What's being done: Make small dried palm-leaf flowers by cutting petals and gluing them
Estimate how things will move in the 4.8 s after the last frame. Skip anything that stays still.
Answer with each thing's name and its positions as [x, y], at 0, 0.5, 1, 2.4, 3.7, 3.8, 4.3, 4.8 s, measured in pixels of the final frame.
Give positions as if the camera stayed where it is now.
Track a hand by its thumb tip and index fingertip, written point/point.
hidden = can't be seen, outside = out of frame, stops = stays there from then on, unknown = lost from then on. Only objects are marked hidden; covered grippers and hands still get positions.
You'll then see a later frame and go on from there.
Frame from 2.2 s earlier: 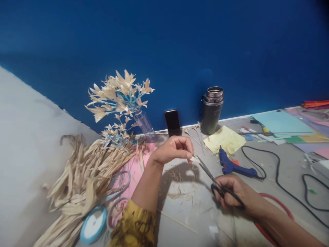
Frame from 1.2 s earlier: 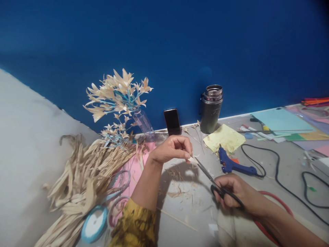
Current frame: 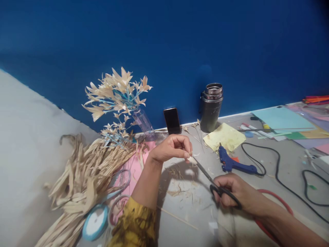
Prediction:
black-handled scissors: [214, 183] [213, 183] [201, 186] [202, 194] stops
blue hot glue gun: [229, 163] [229, 163] [229, 163] [250, 141] [240, 146] [241, 145] [243, 146] [238, 150]
small palm-leaf flower on thin stem: [192, 160] [190, 157] [206, 145] [209, 139] stops
left hand: [191, 157]/[187, 154] [189, 155]/[185, 152] [209, 144]/[203, 143] [209, 135]/[207, 137] [214, 136]/[209, 138] stops
right hand: [216, 204]/[219, 202] [212, 198]/[221, 199] [216, 196]/[211, 188] [247, 147]/[238, 156] [237, 155]/[232, 152] [237, 155]/[232, 152] [238, 156]/[233, 150] [234, 158]/[229, 153]

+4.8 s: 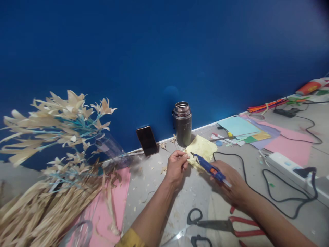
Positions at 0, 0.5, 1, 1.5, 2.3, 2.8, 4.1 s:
blue hot glue gun: [211, 169] [208, 166] [208, 175] stops
small palm-leaf flower on thin stem: [188, 158] [187, 157] [192, 158] [199, 165] [204, 164] [204, 163] [203, 166]
left hand: [189, 154]/[184, 157] [189, 154]/[184, 156] [193, 155]/[188, 156] [201, 161]/[196, 163] [206, 165]/[203, 166] stops
right hand: [211, 174]/[207, 169] [212, 173]/[208, 171] [212, 170]/[209, 168] [205, 163]/[203, 165] [205, 159]/[207, 161] [205, 160]/[206, 162] [205, 167]/[206, 168]

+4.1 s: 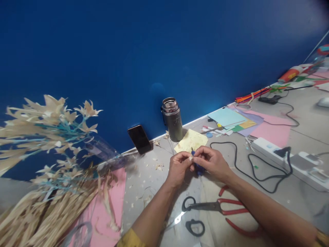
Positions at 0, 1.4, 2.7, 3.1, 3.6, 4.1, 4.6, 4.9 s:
left hand: [195, 157]/[192, 159] [197, 162]/[195, 165] [193, 158]/[193, 160] [188, 153]/[189, 160] [199, 160]/[198, 164] [189, 154]/[187, 159] [194, 157]/[194, 160] [194, 160]/[196, 163]
right hand: [193, 158]/[195, 159] [198, 153]/[197, 157] [199, 153]/[201, 159] [197, 154]/[200, 159] [196, 156]/[198, 161] [200, 153]/[201, 158] [201, 154]/[200, 157] [199, 156]/[198, 157]

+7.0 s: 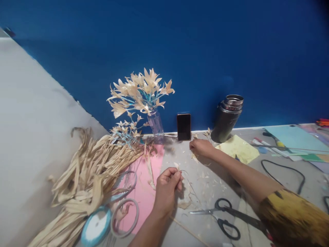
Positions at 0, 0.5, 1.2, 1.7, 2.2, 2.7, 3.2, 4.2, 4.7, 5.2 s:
blue hot glue gun: [244, 174] [244, 174] [244, 174] [244, 174] [244, 174] [244, 174] [240, 172] [259, 163] stops
small palm-leaf flower on thin stem: [177, 167] [183, 164] [223, 182] [223, 180] [222, 167] [223, 158] [218, 146] [228, 148] stops
small dried palm-leaf petal: [194, 156] [202, 159] [232, 187] [232, 185] [238, 175] [232, 162] [221, 149] [233, 152] stops
left hand: [180, 171]/[179, 176] [190, 170]/[188, 175] [234, 190]/[227, 190] [235, 190]/[226, 193] [236, 177]/[227, 181] [230, 161]/[223, 165] [220, 145]/[218, 148] [233, 149]/[227, 152] stops
right hand: [194, 150]/[192, 151] [204, 159]/[203, 157] [238, 190]/[239, 191] [239, 190]/[237, 193] [241, 170]/[241, 179] [249, 172]/[246, 173] [252, 181]/[245, 170] [263, 171]/[254, 178] [261, 172]/[256, 176] [261, 172]/[255, 175]

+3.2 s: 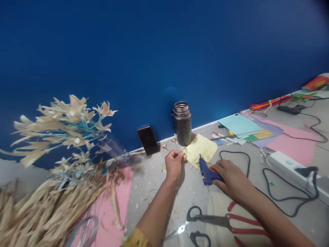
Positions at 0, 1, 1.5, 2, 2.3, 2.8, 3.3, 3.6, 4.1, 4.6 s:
blue hot glue gun: [208, 173] [215, 162] [216, 163] [215, 164] [216, 164] [214, 169] [213, 172] stops
small palm-leaf flower on thin stem: [182, 154] [189, 155] stops
small dried palm-leaf petal: [185, 157] [193, 158] stops
left hand: [184, 152]/[183, 156] [192, 155]/[190, 158] stops
right hand: [216, 179]/[210, 170] [217, 170]/[215, 177] [216, 172]/[216, 175] [216, 172]/[214, 175] [215, 171]/[214, 174] [219, 175]/[212, 168] [223, 179]/[211, 171] [220, 179]/[209, 175] [222, 178]/[210, 173] [220, 178]/[210, 172]

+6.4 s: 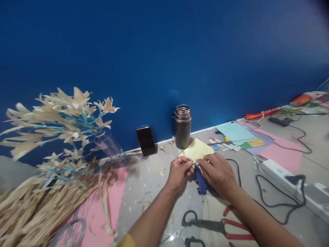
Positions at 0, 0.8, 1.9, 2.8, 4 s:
small palm-leaf flower on thin stem: [192, 163] [183, 159] [182, 159] [190, 163] [196, 168]
small dried palm-leaf petal: [195, 164] hidden hidden [202, 164] [200, 168]
left hand: [194, 162]/[190, 165] [183, 156]/[182, 160] [183, 157]/[182, 161] [194, 164]/[190, 164] [199, 167]/[195, 168]
right hand: [200, 163]/[197, 165] [199, 167]/[199, 170] [199, 166]/[199, 170] [201, 159]/[205, 165] [204, 164]/[204, 170]

